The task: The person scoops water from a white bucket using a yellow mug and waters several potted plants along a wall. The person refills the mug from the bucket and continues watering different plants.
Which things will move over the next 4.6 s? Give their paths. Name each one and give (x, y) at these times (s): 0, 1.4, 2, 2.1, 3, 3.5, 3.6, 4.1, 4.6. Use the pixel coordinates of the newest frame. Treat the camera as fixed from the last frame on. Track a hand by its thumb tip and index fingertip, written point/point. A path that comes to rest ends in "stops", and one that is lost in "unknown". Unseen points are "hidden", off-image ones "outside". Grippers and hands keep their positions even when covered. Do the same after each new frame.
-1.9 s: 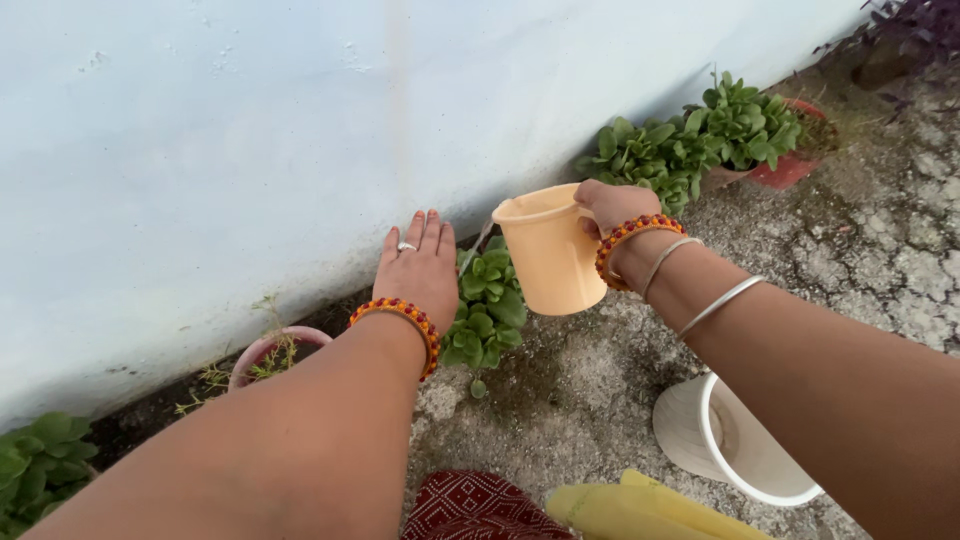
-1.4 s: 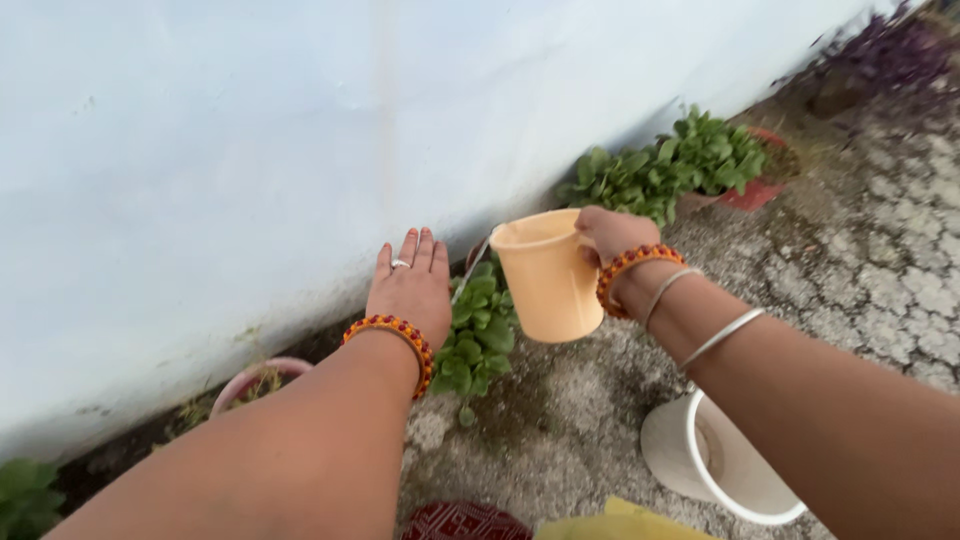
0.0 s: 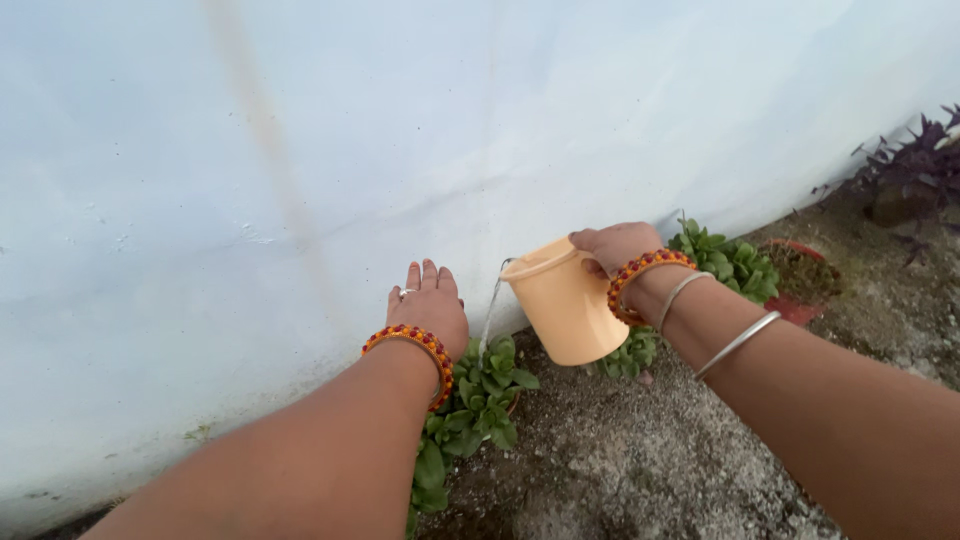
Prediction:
pale yellow plastic mug: (566, 301) (657, 276) (684, 259) (681, 264) (679, 260) (689, 277) (689, 281) (732, 268) (728, 251)
left hand: (453, 303)/(440, 268) (546, 266)/(531, 233) (587, 250)/(577, 224) (587, 249)/(579, 223) (576, 258)/(586, 233) (581, 255)/(589, 231) (585, 257)/(592, 233) (622, 234)/(609, 217) (629, 232)/(613, 213)
right hand: (570, 230)/(581, 251) (704, 208)/(701, 226) (702, 197)/(704, 213) (701, 201)/(705, 217) (698, 198)/(703, 217) (711, 213)/(712, 225) (715, 214)/(714, 225) (774, 209)/(770, 224) (738, 205)/(740, 216)

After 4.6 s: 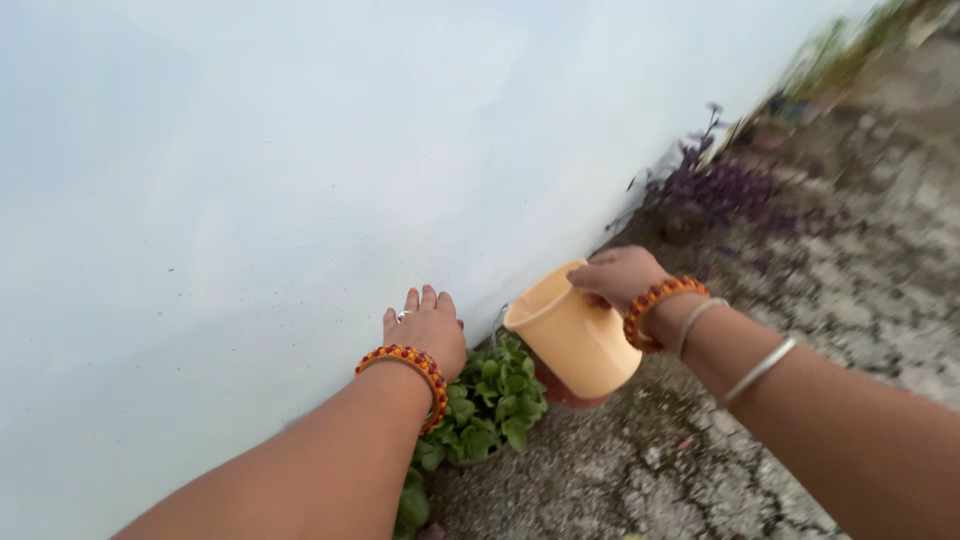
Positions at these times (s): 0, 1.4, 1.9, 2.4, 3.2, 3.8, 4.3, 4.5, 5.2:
pale yellow plastic mug: (571, 330) (598, 321) (612, 303) (591, 291) (632, 287) (669, 311) (668, 305) (665, 294) (704, 207)
left hand: (452, 325)/(439, 297) (483, 315)/(470, 288) (497, 309)/(482, 283) (508, 302)/(495, 278) (519, 306)/(512, 279) (545, 314)/(544, 282) (576, 310)/(571, 277) (588, 289)/(577, 273) (630, 205)/(619, 204)
right hand: (573, 276)/(581, 283) (606, 261)/(611, 278) (597, 256)/(607, 266) (581, 244)/(593, 257) (617, 242)/(636, 263) (655, 263)/(675, 281) (666, 254)/(673, 265) (683, 240)/(681, 250) (725, 177)/(722, 175)

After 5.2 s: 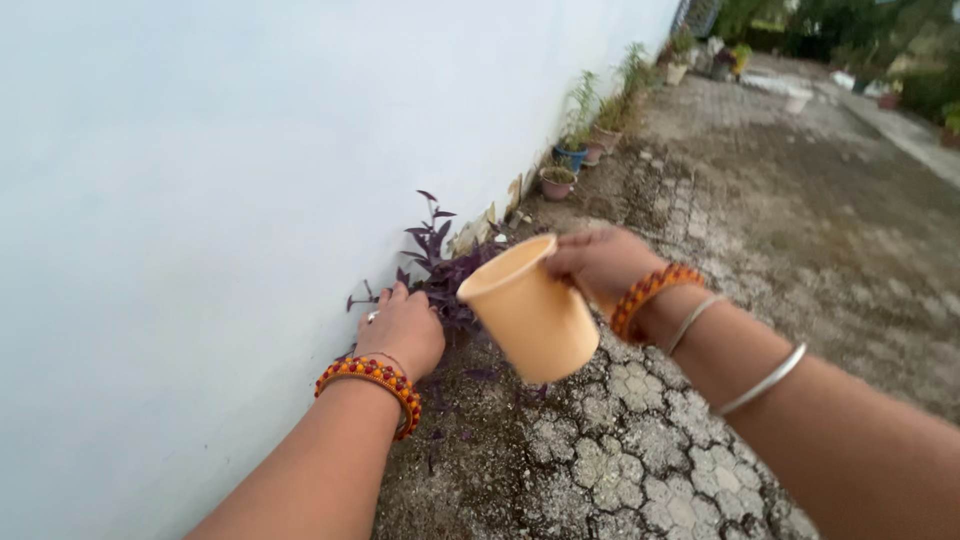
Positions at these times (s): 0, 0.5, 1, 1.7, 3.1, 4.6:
pale yellow plastic mug: (530, 309) (536, 270) (529, 232) (496, 190) (468, 203) (478, 238)
left hand: (431, 311)/(422, 306) (424, 299)/(418, 290) (435, 245)/(423, 235) (422, 245)/(399, 224) (407, 255)/(392, 244) (406, 291)/(384, 261)
right hand: (548, 265)/(547, 258) (551, 213)/(552, 223) (538, 183)/(539, 187) (478, 156)/(480, 153) (443, 177)/(454, 172) (452, 214)/(456, 202)

